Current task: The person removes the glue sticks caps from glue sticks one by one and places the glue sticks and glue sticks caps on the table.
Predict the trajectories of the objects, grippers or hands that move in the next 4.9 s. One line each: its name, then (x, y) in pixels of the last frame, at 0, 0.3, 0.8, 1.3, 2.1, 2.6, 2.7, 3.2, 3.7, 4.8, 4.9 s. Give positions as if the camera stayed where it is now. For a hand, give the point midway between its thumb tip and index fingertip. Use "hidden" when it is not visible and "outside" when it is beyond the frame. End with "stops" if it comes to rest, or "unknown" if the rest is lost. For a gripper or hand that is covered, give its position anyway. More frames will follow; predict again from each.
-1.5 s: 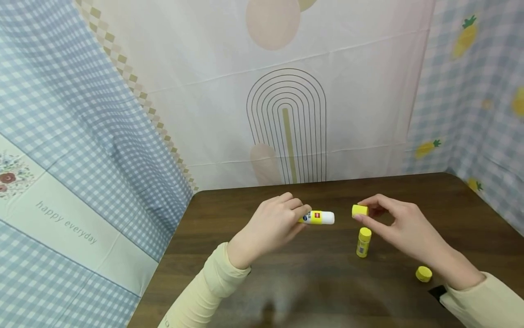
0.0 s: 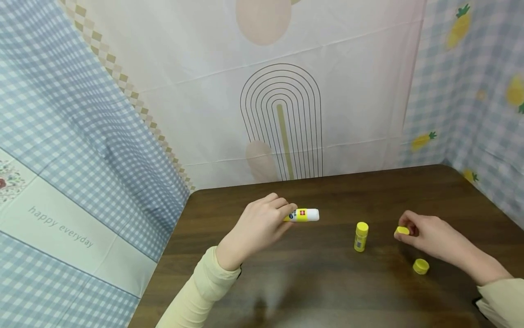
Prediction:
yellow glue stick: (302, 215) (300, 216) (298, 214) (299, 215) (288, 209) (259, 203) (252, 203) (225, 206) (218, 224) (235, 245) (236, 246)
yellow glue stick cap: (402, 233) (402, 239) (403, 243) stops
left hand: (295, 217) (294, 217) (292, 216) (293, 216) (285, 211) (265, 209) (259, 207) (233, 209) (228, 225) (241, 247) (242, 248)
right hand: (397, 233) (398, 239) (399, 243) (400, 245) (400, 242) (399, 243) stops

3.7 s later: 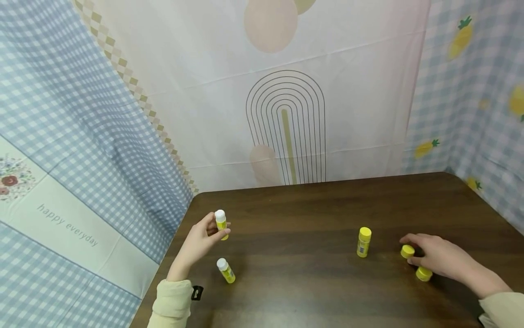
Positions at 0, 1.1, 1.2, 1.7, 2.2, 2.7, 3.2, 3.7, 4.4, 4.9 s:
yellow glue stick: (222, 225) (238, 247) stops
left hand: (231, 226) (244, 249) (245, 251) (245, 253) (246, 253) (234, 240) (247, 231) (292, 230) (354, 238) (369, 247)

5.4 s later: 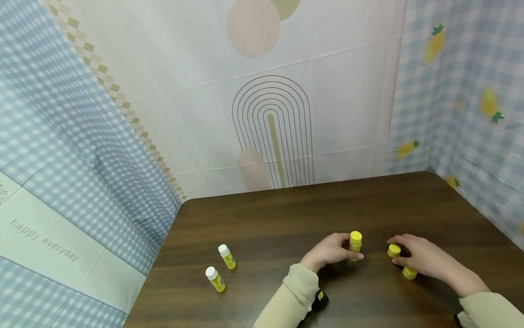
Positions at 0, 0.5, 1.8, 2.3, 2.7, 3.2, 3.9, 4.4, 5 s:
yellow glue stick: (355, 248) (357, 250) (346, 191) (334, 196) (312, 196) (301, 205) (306, 212) (311, 216) (311, 219)
yellow glue stick cap: (356, 237) (359, 237) (349, 172) (338, 179) (325, 190) (315, 204) (319, 212) (324, 216) (324, 219)
left hand: (361, 253) (365, 255) (357, 194) (341, 201) (316, 203) (302, 208) (304, 215) (307, 218) (306, 222)
right hand: (390, 252) (391, 252) (390, 252) (391, 252) (390, 252) (390, 251) (362, 233) (321, 215) (318, 221)

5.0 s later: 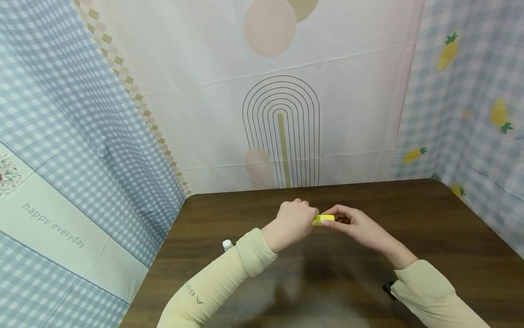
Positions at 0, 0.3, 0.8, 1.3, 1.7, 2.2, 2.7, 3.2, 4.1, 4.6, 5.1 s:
left hand: (312, 221) (311, 223) (313, 226) (317, 232) (317, 223) (319, 215) (318, 229) (313, 223) (316, 229) (314, 225) (315, 225)
right hand: (324, 221) (325, 223) (327, 226) (330, 230) (330, 226) (332, 226) (330, 229) (327, 223) (328, 226) (327, 220) (329, 221)

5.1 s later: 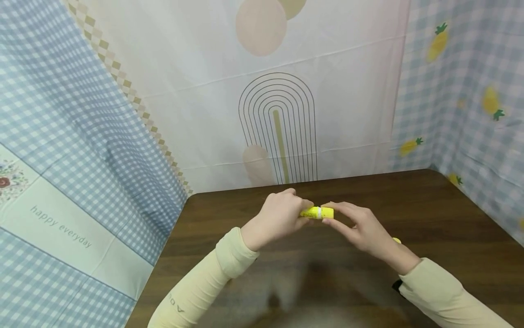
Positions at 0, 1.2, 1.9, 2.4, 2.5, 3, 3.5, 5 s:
yellow glue stick: (311, 212) (309, 219) (309, 216) (308, 215) (308, 217) (308, 217) (308, 218) (300, 221)
yellow glue stick cap: (327, 213) (326, 218) (325, 216) (324, 216) (324, 218) (325, 217) (325, 218) (373, 226)
left hand: (312, 219) (312, 227) (308, 223) (306, 222) (307, 223) (306, 223) (306, 224) (298, 227)
right hand: (325, 215) (324, 219) (325, 217) (325, 215) (325, 217) (325, 214) (324, 220) (369, 227)

